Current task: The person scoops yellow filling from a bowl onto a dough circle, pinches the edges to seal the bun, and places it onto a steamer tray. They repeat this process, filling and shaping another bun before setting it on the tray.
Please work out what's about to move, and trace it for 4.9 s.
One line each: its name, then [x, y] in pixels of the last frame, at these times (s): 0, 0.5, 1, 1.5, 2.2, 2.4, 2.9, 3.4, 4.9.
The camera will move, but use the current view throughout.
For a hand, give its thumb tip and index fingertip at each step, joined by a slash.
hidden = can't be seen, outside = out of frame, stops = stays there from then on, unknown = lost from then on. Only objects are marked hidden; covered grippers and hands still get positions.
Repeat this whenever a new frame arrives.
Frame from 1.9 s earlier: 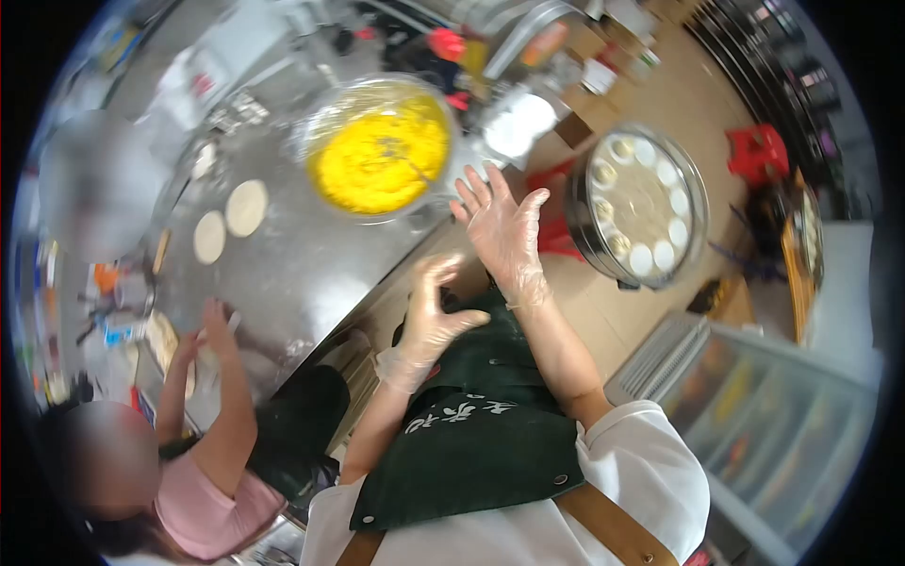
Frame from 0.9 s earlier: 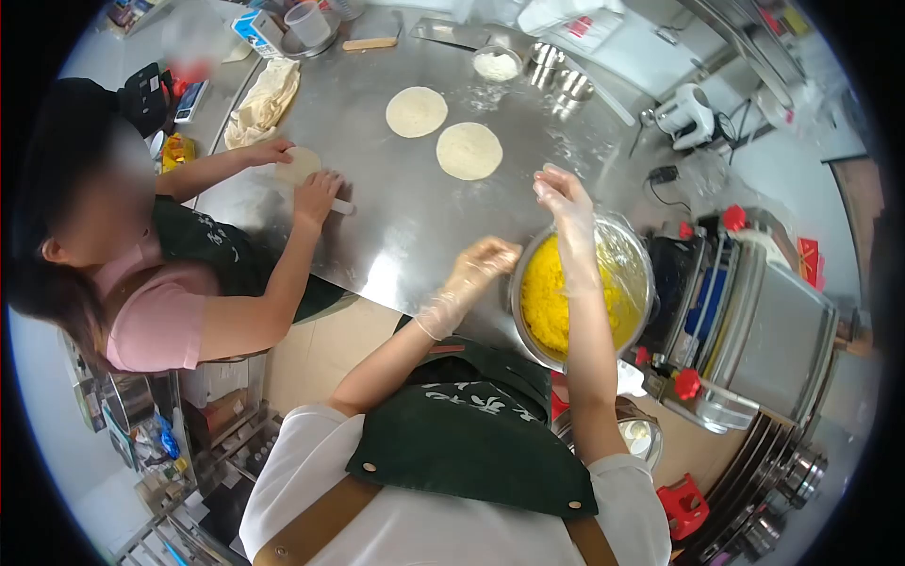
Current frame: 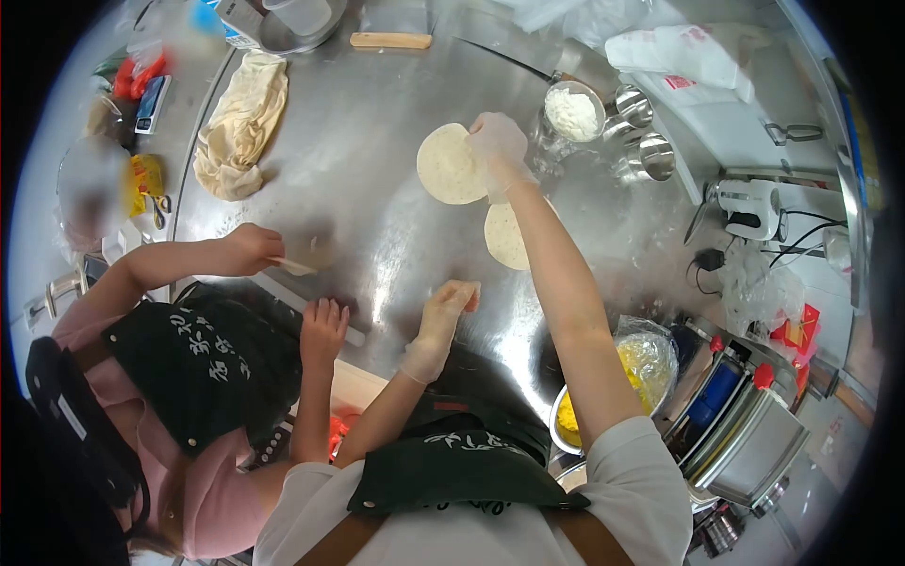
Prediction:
round dough wrapper / bun: [452, 163] [445, 176] [537, 345] [544, 367] [531, 380] [534, 379] [550, 387] [577, 387] [578, 386]
metal spoon: hidden hidden hidden [601, 392] [615, 383] [609, 363] [607, 375] [606, 404] [598, 399]
left hand: [469, 287]/[478, 294] [450, 275]/[465, 276] [509, 338]/[538, 316] [528, 371]/[556, 362] [529, 375]/[554, 370] [532, 373]/[556, 367] [565, 384]/[586, 381] [598, 386]/[608, 384] [599, 388]/[607, 386]
right hand: [470, 140]/[476, 131] [446, 169]/[444, 158] [595, 372]/[603, 357] [593, 428]/[596, 427] [623, 404]/[624, 390] [612, 391]/[608, 384] [598, 407]/[592, 391] [609, 438]/[609, 421] [597, 425]/[595, 410]

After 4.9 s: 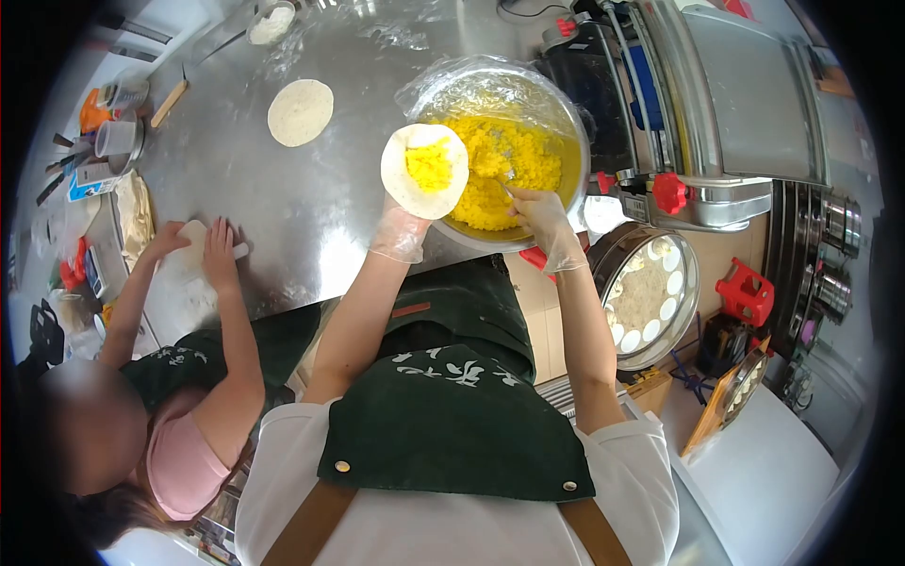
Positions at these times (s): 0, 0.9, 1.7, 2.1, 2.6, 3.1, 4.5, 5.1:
round dough wrapper / bun: [424, 170] [488, 165] [418, 160] [429, 162] [491, 156] [484, 158] [436, 156] [483, 159]
metal spoon: [509, 181] [502, 176] [499, 163] [506, 167] [501, 164] [504, 174] [506, 173] [518, 162]
left hand: [413, 145]/[428, 138] [475, 127]/[501, 128] [394, 125]/[423, 117] [405, 127]/[432, 122] [469, 120]/[503, 121] [463, 120]/[496, 120] [414, 125]/[441, 115] [462, 119]/[500, 120]
right hand: [516, 201]/[504, 190] [521, 231]/[520, 195] [495, 192]/[485, 175] [514, 193]/[505, 178] [508, 223]/[512, 186] [519, 227]/[521, 193] [528, 208]/[517, 183] [520, 220]/[525, 184]

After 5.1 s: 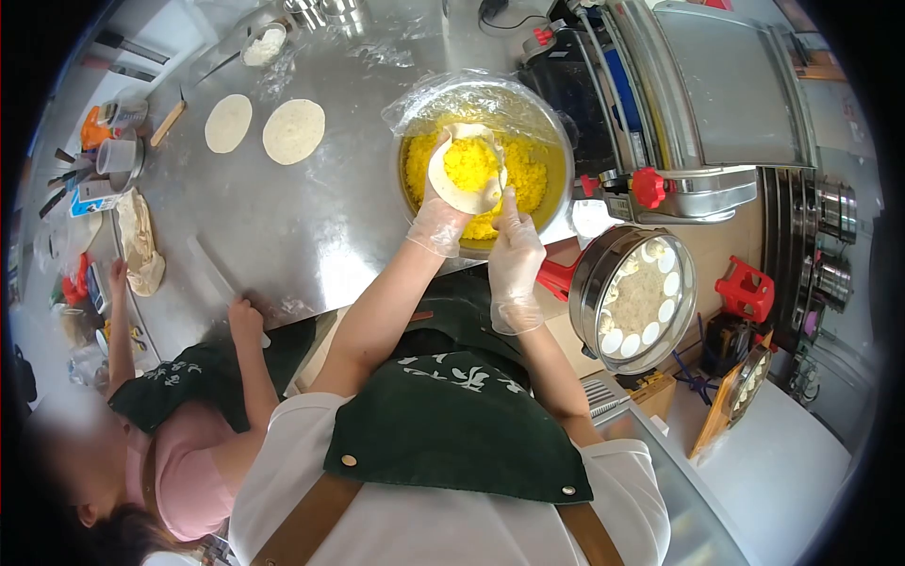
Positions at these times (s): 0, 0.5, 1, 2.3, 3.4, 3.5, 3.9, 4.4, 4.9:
round dough wrapper / bun: [467, 168] [447, 170] [437, 183] [416, 221] [430, 236] [433, 236] [449, 233] stops
metal spoon: [501, 170] [517, 191] hidden hidden hidden hidden hidden hidden hidden
left hand: [445, 131]/[481, 130] [420, 135]/[460, 129] [408, 139]/[455, 132] [373, 172]/[433, 157] [406, 179]/[469, 171] [410, 181]/[470, 174] [406, 177]/[472, 179] [474, 225]/[473, 189] [473, 207]/[474, 185]
right hand: [506, 226]/[508, 190] [531, 219]/[529, 199] [482, 221]/[488, 208] [464, 241]/[465, 220] [479, 254]/[473, 226] [489, 246]/[481, 211] [497, 243]/[495, 222] [493, 246]/[490, 225] [490, 238]/[483, 223]

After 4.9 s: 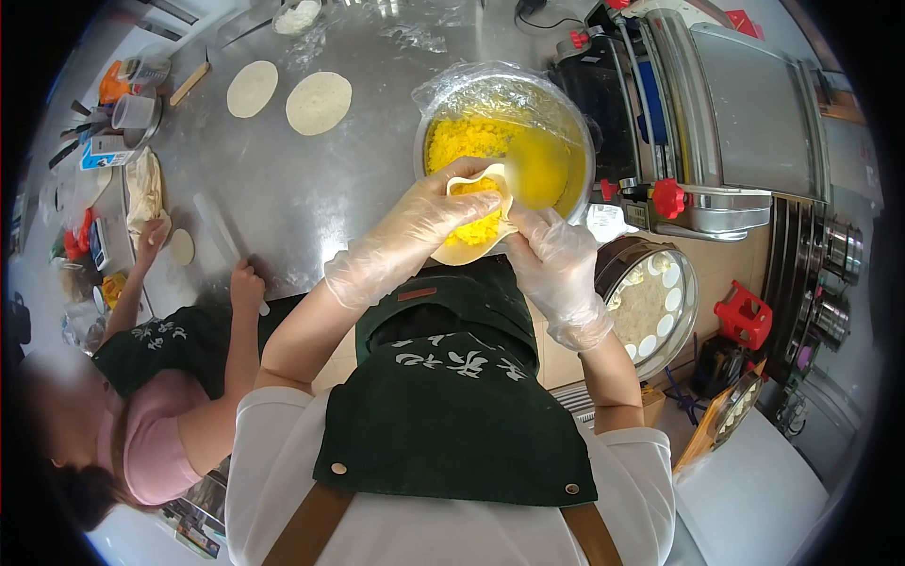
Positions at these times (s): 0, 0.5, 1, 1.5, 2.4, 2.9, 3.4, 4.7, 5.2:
round dough wrapper / bun: [475, 214] [477, 212] [476, 212] [475, 191] [466, 200] [477, 212] [479, 216] [470, 214] [482, 218]
left hand: [504, 192]/[504, 173] [504, 194]/[511, 172] [498, 206]/[510, 176] [464, 178]/[483, 164] [480, 216]/[488, 170] [492, 216]/[507, 185] [495, 226]/[509, 186] [484, 214]/[489, 178] [485, 216]/[505, 186]
right hand: [513, 227]/[510, 211] [511, 227]/[509, 191] [507, 228]/[502, 194] [501, 215]/[511, 198] [493, 236]/[496, 214] [490, 239]/[507, 205] [498, 239]/[506, 215] [484, 238]/[502, 212] [492, 242]/[504, 212]

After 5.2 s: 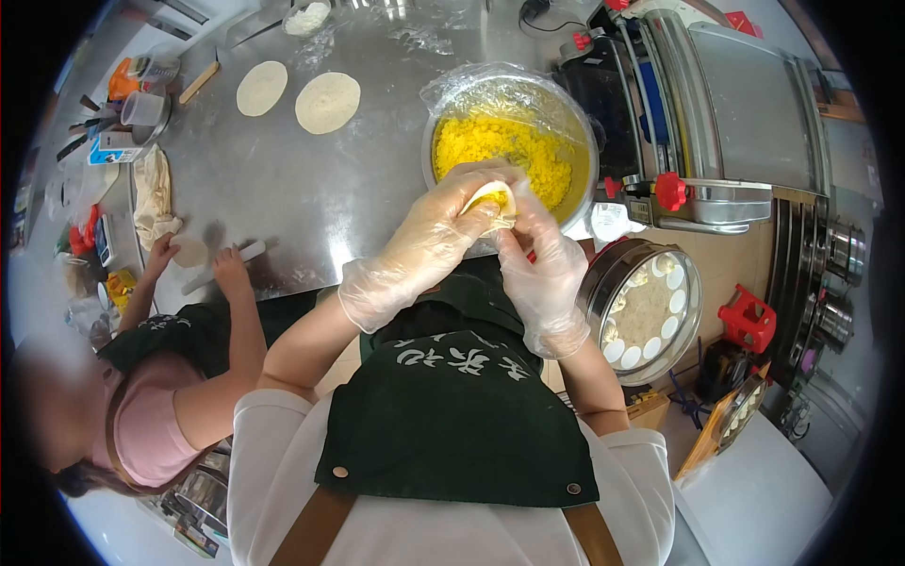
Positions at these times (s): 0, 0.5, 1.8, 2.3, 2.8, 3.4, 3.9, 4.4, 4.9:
round dough wrapper / bun: [489, 207] [496, 195] [485, 190] [496, 217] [544, 224] [609, 212] [612, 200] [437, 285] [398, 310]
left hand: [493, 204]/[512, 176] [496, 193]/[510, 156] [431, 142]/[501, 144] [520, 146]/[541, 208] [532, 140]/[585, 192] [585, 138]/[631, 182] [574, 160]/[609, 153] [409, 217]/[476, 253] [367, 277]/[415, 283]
right hand: [499, 231]/[511, 201] [508, 224]/[524, 197] [507, 205]/[518, 186] [516, 253]/[508, 227] [564, 241]/[561, 216] [615, 243]/[632, 231] [616, 216]/[639, 206] [451, 304]/[444, 289] [399, 321]/[397, 303]

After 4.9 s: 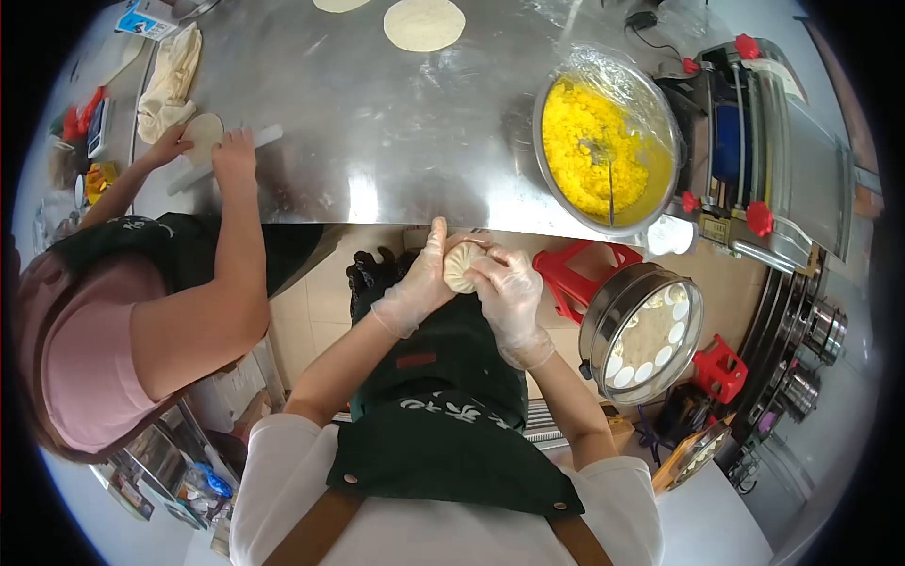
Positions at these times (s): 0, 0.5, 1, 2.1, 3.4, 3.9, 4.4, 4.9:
round dough wrapper / bun: [465, 266] [475, 176] [475, 173] [482, 174] [489, 170] stops
left hand: [432, 218]/[487, 240] [454, 171]/[450, 137] [445, 180]/[449, 144] [461, 170]/[468, 142] [443, 142]/[465, 137] [465, 171]/[472, 148] [442, 164]/[442, 141] [436, 162]/[436, 145]
right hand: [465, 279]/[476, 255] [487, 197]/[510, 160] [509, 167]/[508, 140] [511, 171]/[503, 143] [523, 164]/[512, 145] [526, 163]/[510, 145] [501, 206]/[526, 178] [568, 157]/[573, 141]

